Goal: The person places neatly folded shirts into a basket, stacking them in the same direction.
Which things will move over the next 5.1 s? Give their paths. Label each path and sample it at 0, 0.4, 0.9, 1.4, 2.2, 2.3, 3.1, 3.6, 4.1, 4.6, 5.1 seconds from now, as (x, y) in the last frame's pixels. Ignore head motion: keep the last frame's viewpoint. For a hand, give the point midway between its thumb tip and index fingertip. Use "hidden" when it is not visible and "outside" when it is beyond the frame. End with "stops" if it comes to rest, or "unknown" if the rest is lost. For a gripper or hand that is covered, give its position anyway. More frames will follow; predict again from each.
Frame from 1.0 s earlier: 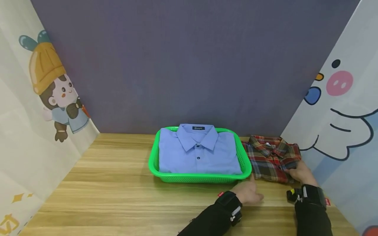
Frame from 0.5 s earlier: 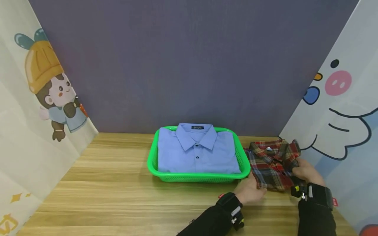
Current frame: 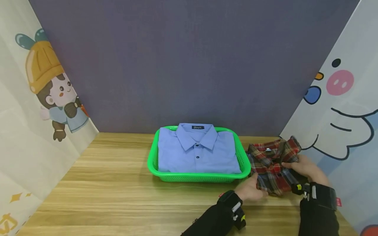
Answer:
folded red plaid shirt: (274, 168) (278, 156) (285, 144) (291, 135) (264, 136) (261, 136) (243, 137) (228, 138) (213, 139) (202, 144) (201, 147)
left hand: (266, 184) (267, 182) (273, 174) (274, 158) (245, 142) (243, 142) (225, 140) (209, 140) (193, 138) (182, 141) (179, 147)

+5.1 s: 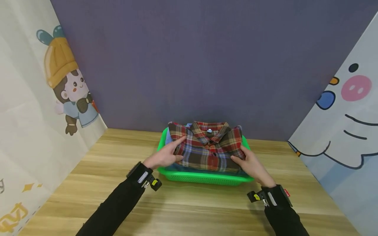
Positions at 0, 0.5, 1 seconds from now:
left hand: (186, 147) (183, 149) (178, 143)

